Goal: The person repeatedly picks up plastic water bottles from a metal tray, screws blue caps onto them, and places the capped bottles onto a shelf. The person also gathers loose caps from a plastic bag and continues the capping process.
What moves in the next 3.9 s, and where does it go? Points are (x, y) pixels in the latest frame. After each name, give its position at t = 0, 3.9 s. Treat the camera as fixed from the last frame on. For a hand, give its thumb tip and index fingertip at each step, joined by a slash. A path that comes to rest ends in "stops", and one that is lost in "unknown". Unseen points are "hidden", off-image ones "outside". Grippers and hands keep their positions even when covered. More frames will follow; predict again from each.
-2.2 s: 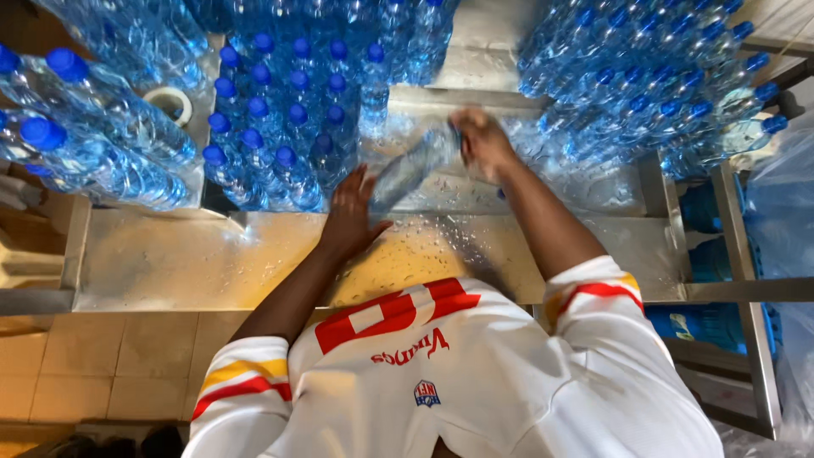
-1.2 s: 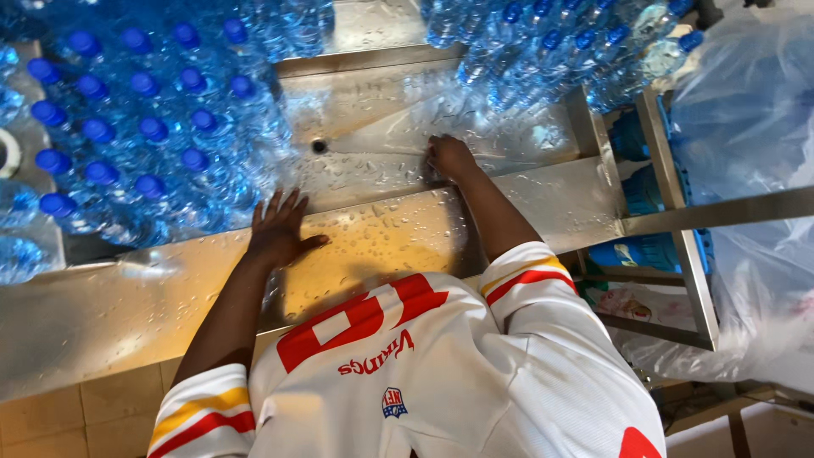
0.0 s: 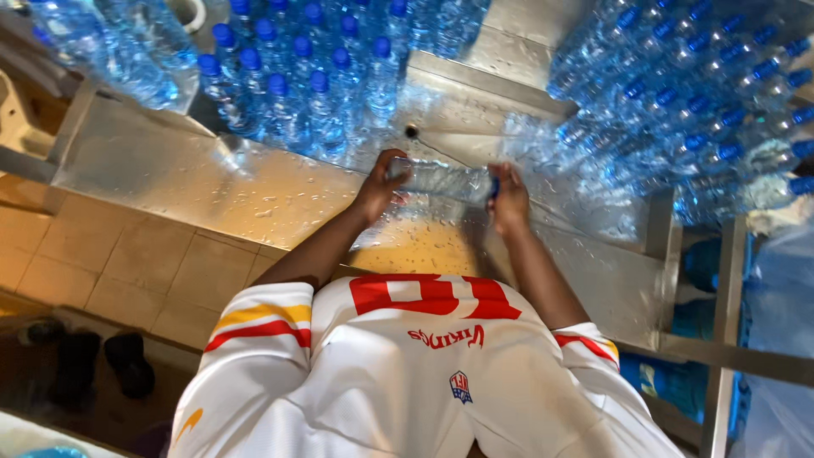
left hand: (411, 168)/(408, 152) (205, 448)/(209, 444)
right hand: (510, 160)/(490, 164) (494, 254)/(494, 207)

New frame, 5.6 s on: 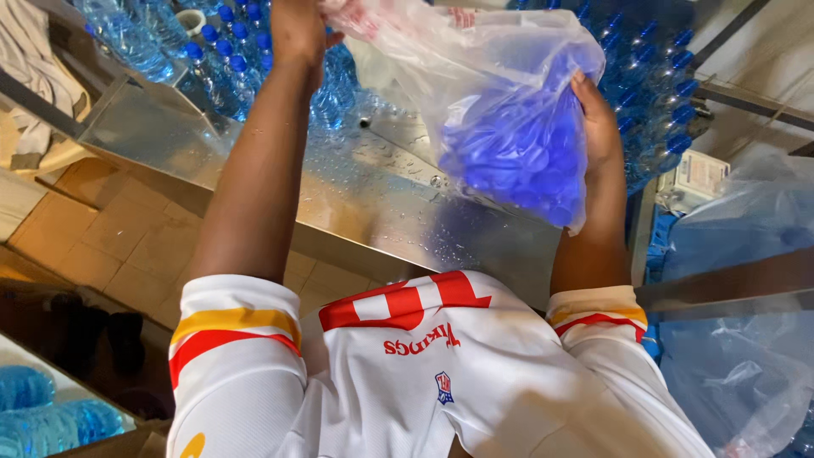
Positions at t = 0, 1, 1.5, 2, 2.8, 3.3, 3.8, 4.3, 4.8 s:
translucent plastic bag with red print: (490, 108) (483, 124) (362, 190) (212, 273) (241, 412) hidden hidden hidden hidden
bunch of loose blue caps: (519, 150) (434, 151) (455, 143) (455, 143) (455, 143) (455, 143) (458, 132) (485, 133) (488, 136)
left hand: outside outside/(438, 6) unknown
right hand: (575, 79)/(559, 68) (511, 179)/(516, 143) (394, 139)/(414, 79) (202, 223)/(211, 239) (307, 266)/(297, 256) (319, 148)/(313, 142) (354, 126)/(357, 116) (384, 121)/(385, 108) (410, 110)/(417, 108)

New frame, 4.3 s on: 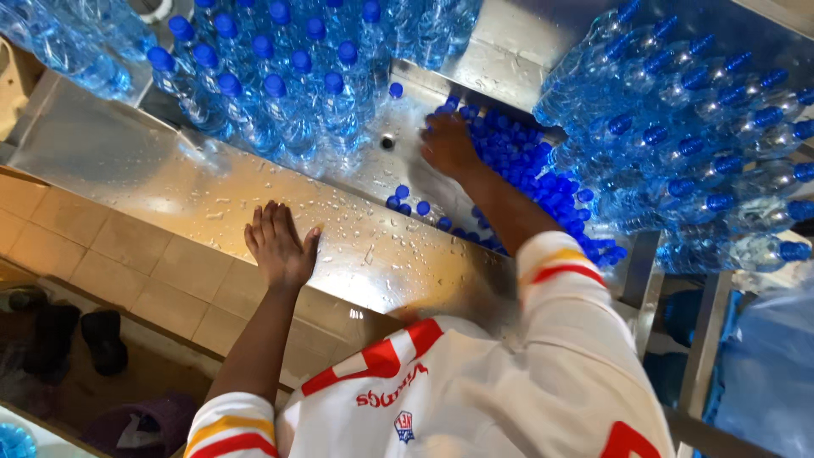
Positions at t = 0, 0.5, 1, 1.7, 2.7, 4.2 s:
bunch of loose blue caps: (528, 172) (532, 179) (532, 202) stops
clear water bottle with blue cap: hidden hidden (606, 153) (529, 190) (368, 229) (323, 126)
left hand: (326, 227)/(283, 203) (327, 221)/(288, 197) (320, 218)/(282, 192) (377, 194)/(378, 180) (337, 266)/(346, 245) (340, 195)/(363, 181)
right hand: (407, 149)/(409, 132) (441, 139)/(449, 136) (624, 113)/(639, 92) (582, 178)/(563, 168) (403, 206)/(413, 238) (283, 105)/(305, 92)

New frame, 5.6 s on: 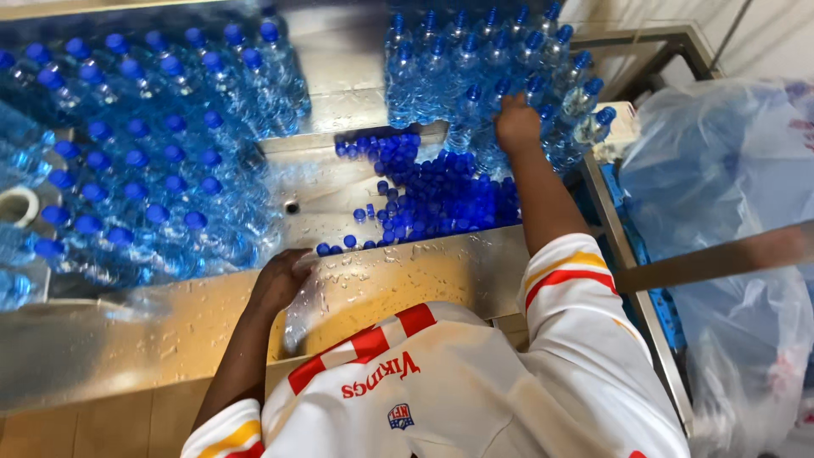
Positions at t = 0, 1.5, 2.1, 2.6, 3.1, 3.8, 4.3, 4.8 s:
clear water bottle with blue cap: (499, 137) (268, 270) (97, 340) outside outside outside outside outside
clear water bottle with blue cap: hidden hidden hidden hidden hidden (528, 136) (335, 240) (222, 296)
left hand: (314, 271)/(317, 249) (200, 279)/(212, 272) (113, 361)/(103, 342) outside outside (187, 299)/(170, 293) (258, 241)/(290, 235) (168, 296)/(193, 306)
right hand: (492, 108)/(503, 102) (313, 228)/(318, 236) (104, 339)/(105, 322) (326, 237)/(326, 235) (339, 250)/(346, 237) (529, 103)/(540, 93) (377, 198)/(363, 195) (262, 278)/(272, 245)

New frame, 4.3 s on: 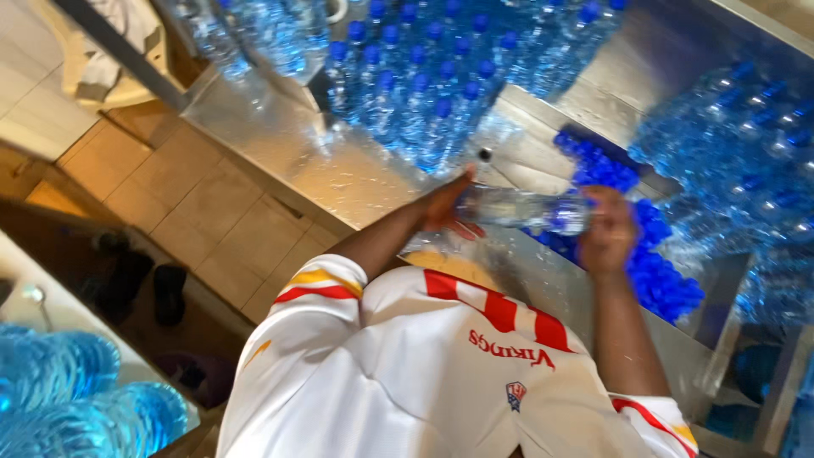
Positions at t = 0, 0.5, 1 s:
clear water bottle with blue cap: (524, 210) (408, 181) (366, 153)
left hand: (467, 163)/(479, 177) (377, 150)/(380, 171) (329, 181)/(329, 143)
right hand: (604, 206)/(588, 194) (452, 192)/(472, 174) (414, 145)/(409, 163)

